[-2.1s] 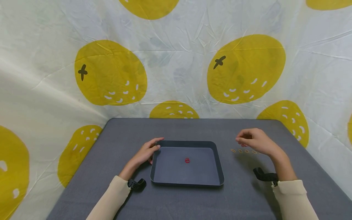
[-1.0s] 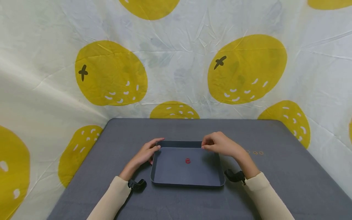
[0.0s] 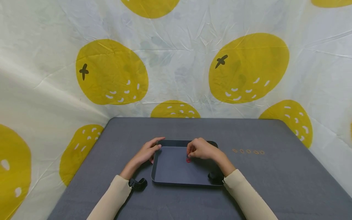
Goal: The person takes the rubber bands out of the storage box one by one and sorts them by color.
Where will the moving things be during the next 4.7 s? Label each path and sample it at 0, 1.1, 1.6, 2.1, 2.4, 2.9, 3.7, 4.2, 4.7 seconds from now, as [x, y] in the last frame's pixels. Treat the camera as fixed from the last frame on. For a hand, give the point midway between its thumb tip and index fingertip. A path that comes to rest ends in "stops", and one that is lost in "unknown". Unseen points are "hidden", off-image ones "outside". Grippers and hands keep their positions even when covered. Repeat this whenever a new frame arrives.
red rubber band: [188, 159] [188, 160] [188, 159] [189, 157] [190, 155] [193, 154] [203, 151] [226, 148] [237, 152]
right hand: [192, 157] [192, 160] [193, 160] [193, 157] [195, 156] [197, 155] [207, 152] [230, 150] [242, 154]

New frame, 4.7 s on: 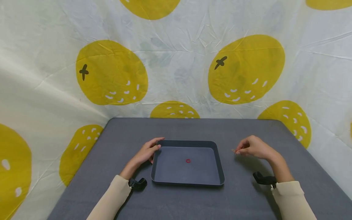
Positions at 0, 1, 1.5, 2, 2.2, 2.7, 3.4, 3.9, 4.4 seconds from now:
red rubber band: [235, 153] [236, 160] stops
right hand: [241, 154] [241, 163] [241, 160] [243, 153] [242, 152] [232, 150] [213, 145] [201, 145] [193, 150]

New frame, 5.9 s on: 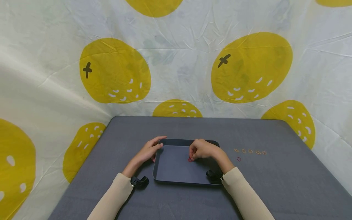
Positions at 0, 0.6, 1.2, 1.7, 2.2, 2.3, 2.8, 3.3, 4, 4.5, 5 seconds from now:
red rubber band: [190, 159] [190, 159] [192, 157] [193, 153] [194, 151] [194, 151] [195, 150] [196, 149] [213, 146] [235, 148] [247, 152]
right hand: [196, 160] [197, 159] [197, 159] [198, 155] [198, 154] [198, 153] [199, 152] [200, 151] [217, 147] [239, 149] [251, 153]

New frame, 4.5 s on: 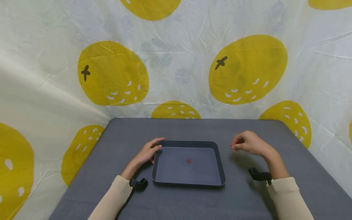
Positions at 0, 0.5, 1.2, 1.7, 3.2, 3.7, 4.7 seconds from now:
red rubber band: [232, 149] [244, 153] [245, 160] stops
right hand: [236, 149] [249, 154] [250, 162] [251, 162] [251, 159] [250, 159] [240, 152]

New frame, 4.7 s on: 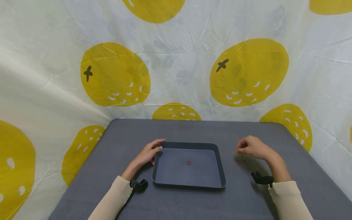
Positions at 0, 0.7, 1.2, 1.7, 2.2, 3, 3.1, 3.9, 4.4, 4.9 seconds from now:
right hand: [240, 153] [223, 148] [212, 147] [202, 148] [194, 153] [195, 161] [195, 161] [196, 162] [196, 161] [195, 158]

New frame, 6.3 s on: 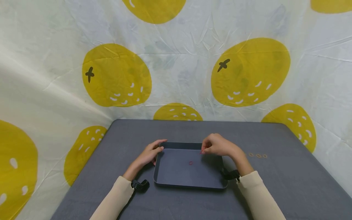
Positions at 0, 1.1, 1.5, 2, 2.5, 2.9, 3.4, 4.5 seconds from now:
red rubber band: [203, 152] [230, 153] [243, 155] [254, 160] stops
right hand: [207, 154] [234, 156] [247, 157] [261, 161] [261, 166] [261, 165] [260, 160] [246, 154]

